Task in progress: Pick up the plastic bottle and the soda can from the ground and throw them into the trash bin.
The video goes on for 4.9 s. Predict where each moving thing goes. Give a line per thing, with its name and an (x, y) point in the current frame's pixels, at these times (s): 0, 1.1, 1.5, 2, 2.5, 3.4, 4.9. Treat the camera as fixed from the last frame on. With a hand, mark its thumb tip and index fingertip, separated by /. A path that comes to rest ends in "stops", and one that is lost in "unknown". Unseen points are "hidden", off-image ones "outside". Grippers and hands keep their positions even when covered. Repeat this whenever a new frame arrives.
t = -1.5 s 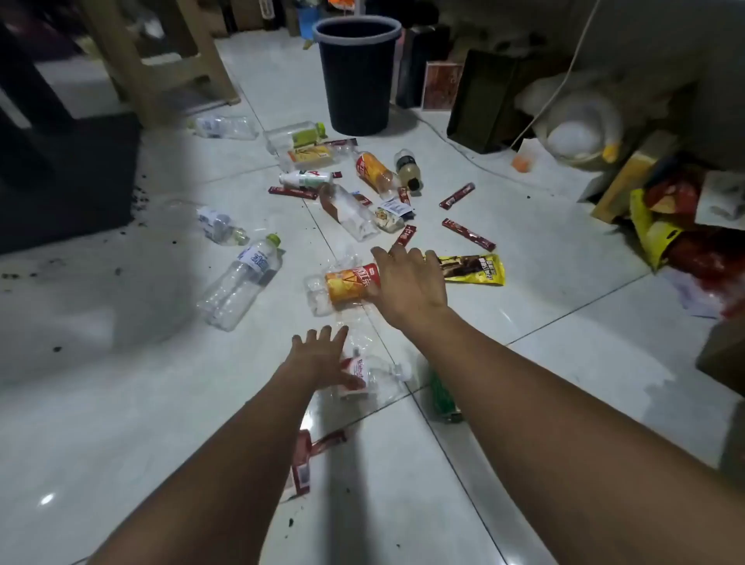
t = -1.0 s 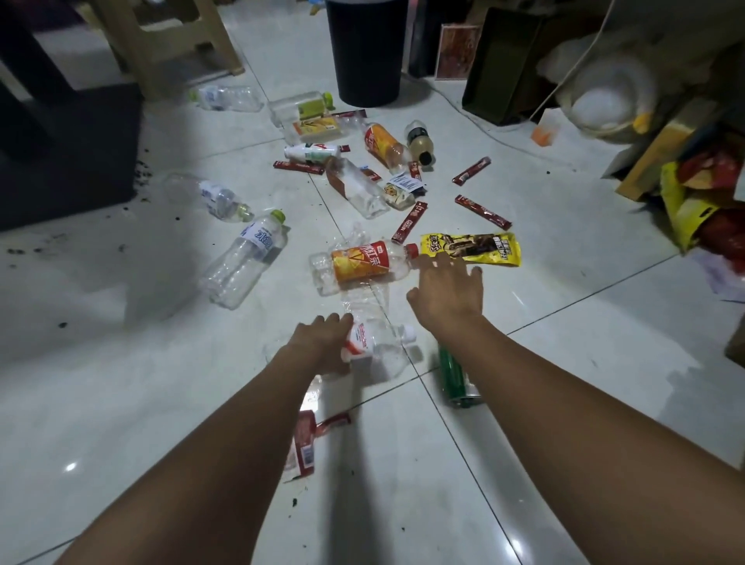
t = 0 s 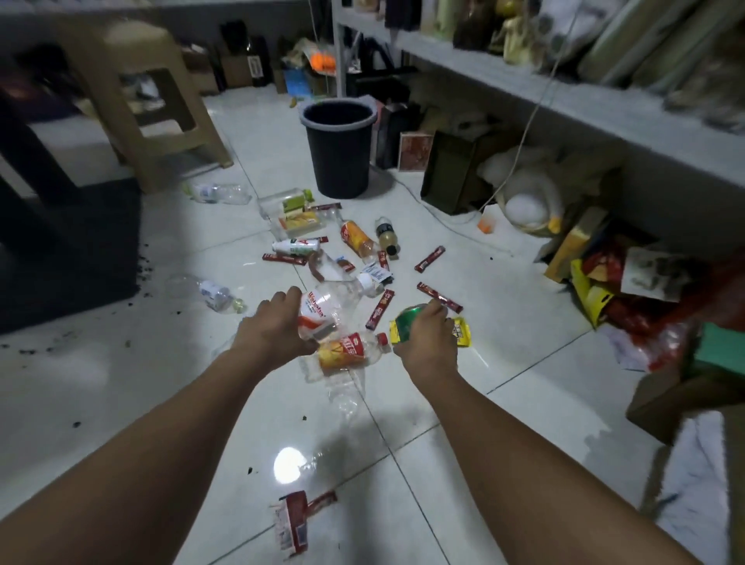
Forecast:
clear bottle with red-white label and white cap: (314, 315) hidden hidden hidden hidden outside (311, 64)
green soda can: (413, 323) hidden hidden hidden hidden outside (335, 114)

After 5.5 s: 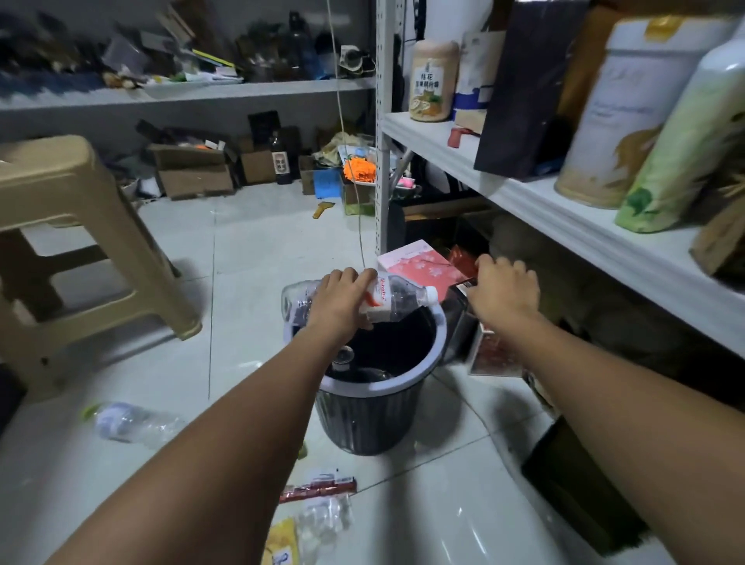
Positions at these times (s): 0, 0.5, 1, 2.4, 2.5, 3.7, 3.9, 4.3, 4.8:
clear bottle with red-white label and white cap: (363, 301) (364, 355) stops
left hand: (371, 326)/(372, 269) (346, 319)/(345, 284) outside unknown
right hand: (471, 285)/(485, 264) (436, 287)/(450, 265) unknown

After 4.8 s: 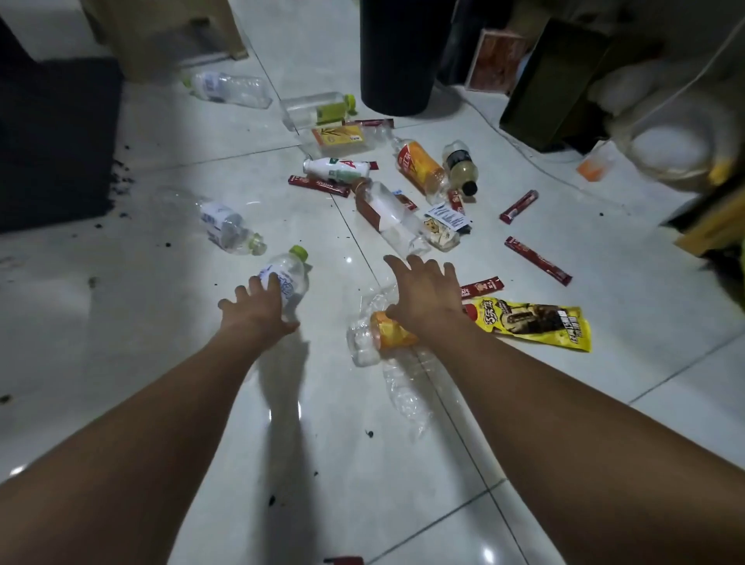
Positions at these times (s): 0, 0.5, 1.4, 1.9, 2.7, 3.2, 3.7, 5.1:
clear bottle with blue-white label and green cap: (275, 291) (262, 272) outside hidden hidden hidden hidden outside
iced tea bottle with red cap: (397, 331) (396, 328) (481, 135) hidden hidden hidden hidden outside
left hand: (299, 322)/(271, 273) (271, 313)/(250, 244) (335, 60)/outside unknown
right hand: (387, 301)/(389, 248) (406, 318)/(380, 271) (495, 147)/(526, 101) unknown

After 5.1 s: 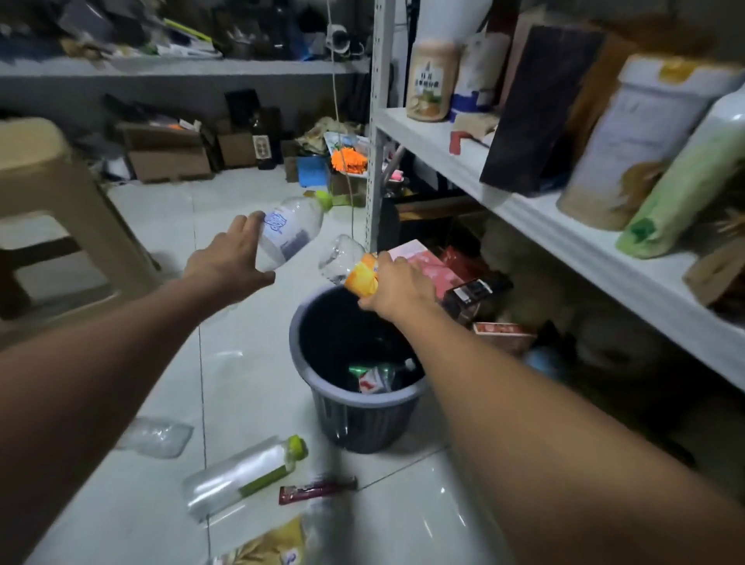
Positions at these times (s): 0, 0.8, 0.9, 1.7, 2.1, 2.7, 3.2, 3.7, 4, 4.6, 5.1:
clear bottle with blue-white label and green cap: (283, 233) (306, 266) (320, 268) (378, 345) stops
iced tea bottle with red cap: (363, 275) (357, 381) (373, 377) (373, 377) (373, 377) (373, 377) (373, 377) (373, 377) hidden hidden hidden
left hand: (273, 276)/(261, 217) (293, 301)/(286, 250) (308, 304)/(302, 252) (382, 347)/(370, 294) (352, 305)/(337, 259) outside unknown
right hand: (360, 304)/(381, 263) (355, 356)/(358, 330) (373, 336)/(375, 316) (440, 298)/(444, 278) (409, 310)/(419, 276) outside unknown

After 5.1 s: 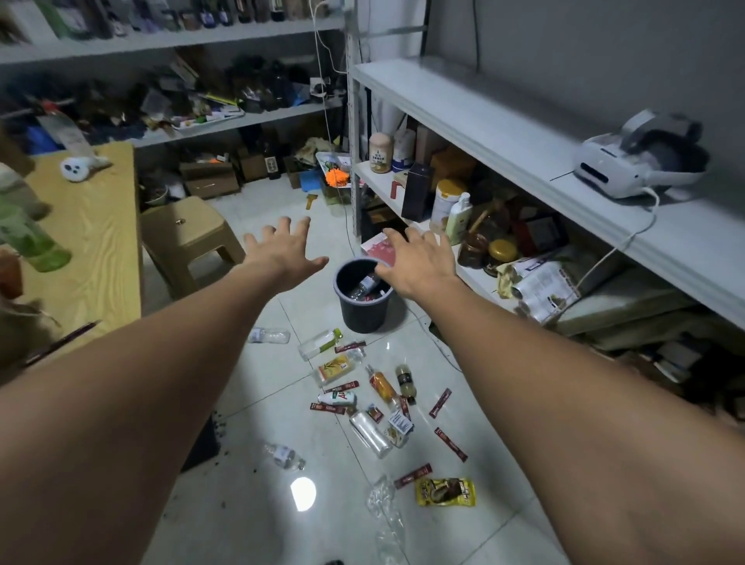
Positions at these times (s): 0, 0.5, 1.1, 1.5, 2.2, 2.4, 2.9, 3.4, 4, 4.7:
clear bottle with brown cap: (369, 432) (369, 432) (369, 432) (369, 432) (364, 418) (354, 396) (344, 372) (351, 372) (356, 346) (352, 227)
uncapped iced tea bottle with orange-red label: (383, 388) (383, 388) (383, 388) (383, 388) (383, 388) (383, 388) (378, 381) (377, 382) (388, 340) (420, 220)
left hand: (329, 255)/(306, 214) (363, 294)/(351, 264) (367, 388)/(361, 364) (376, 430)/(373, 402) (357, 423)/(365, 402) (350, 405)/(354, 381) (342, 383)/(339, 360) (350, 382)/(346, 360) (353, 356)/(347, 336) (352, 245)/(335, 207)
right hand: (377, 259)/(389, 222) (386, 296)/(398, 272) (387, 371)/(394, 353) (388, 387)/(395, 370) (386, 387)/(392, 371) (384, 389)/(390, 373) (375, 395)/(383, 374) (379, 395)/(385, 375) (389, 360)/(398, 337) (423, 248)/(440, 209)

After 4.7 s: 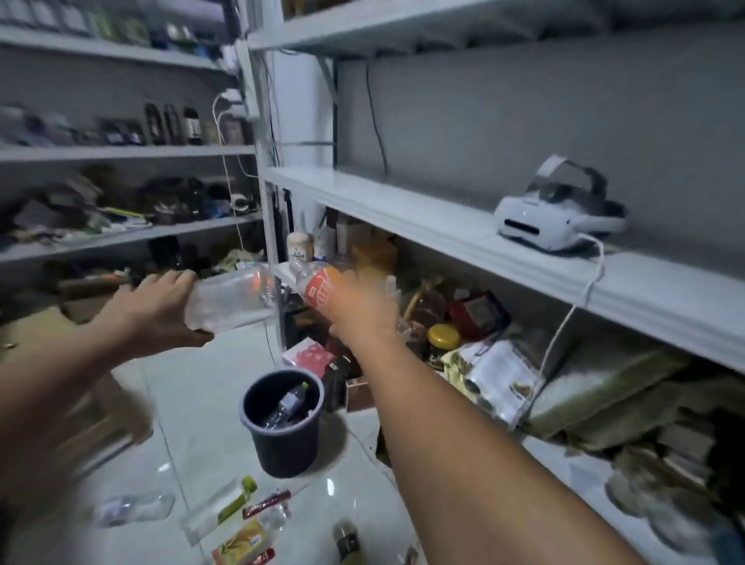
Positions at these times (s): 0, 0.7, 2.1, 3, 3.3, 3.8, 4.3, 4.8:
clear bottle with brown cap: (215, 303) outside (199, 191) (265, 366) (274, 386) (286, 406) (286, 410) (278, 412)
uncapped iced tea bottle with orange-red label: (326, 291) (356, 79) (280, 209) (308, 351) (309, 363) (307, 364) (300, 372) (289, 375)
left hand: (217, 331)/(192, 278) (162, 41)/outside (200, 220)/(187, 193) (266, 380)/(255, 356) (273, 398)/(265, 374) (283, 416)/(285, 388) (289, 418)/(289, 391) (267, 393)/(267, 382)
right hand: (331, 327)/(349, 271) (362, 114)/(388, 53) (279, 227)/(297, 193) (310, 369)/(317, 340) (309, 380)/(317, 355) (309, 380)/(315, 354) (302, 388)/(307, 360) (292, 391)/(295, 363)

